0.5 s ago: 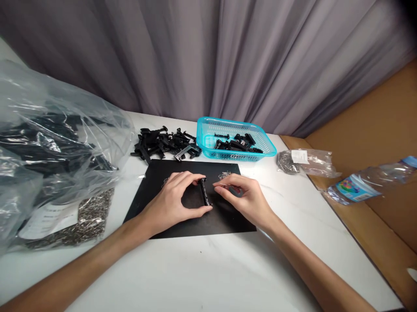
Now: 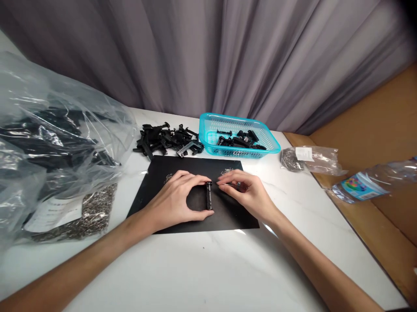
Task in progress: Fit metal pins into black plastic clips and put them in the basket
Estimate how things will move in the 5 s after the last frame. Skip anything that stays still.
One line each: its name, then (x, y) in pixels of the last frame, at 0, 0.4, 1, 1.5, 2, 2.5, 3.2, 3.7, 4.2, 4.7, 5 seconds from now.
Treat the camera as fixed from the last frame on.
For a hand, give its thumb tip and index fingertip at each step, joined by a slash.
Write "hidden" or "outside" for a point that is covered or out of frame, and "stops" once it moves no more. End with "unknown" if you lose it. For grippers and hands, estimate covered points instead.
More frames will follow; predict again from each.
right hand: (221, 186)/(217, 185) (218, 185)/(218, 185) (212, 185)/(212, 186) (215, 186)/(214, 189) (217, 186)/(213, 187) (215, 191)/(210, 194) (228, 175)/(222, 180) (224, 177)/(218, 182) (223, 178)/(217, 183) (227, 175)/(219, 183) (220, 183)/(219, 192)

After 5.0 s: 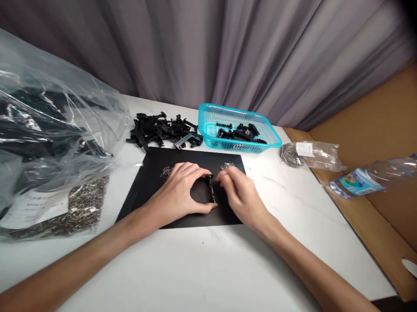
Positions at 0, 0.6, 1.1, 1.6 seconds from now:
black plastic clip: (211, 189) (238, 127) hidden hidden
black plastic clip: (184, 140) (172, 142) (174, 156) (176, 186)
left hand: (211, 202)/(210, 178) (177, 161)/(176, 148) (166, 157)/(169, 158) (161, 147)/(163, 145)
right hand: (221, 177)/(219, 186) (238, 130)/(239, 128) (195, 172)/(192, 171) (180, 192)/(172, 179)

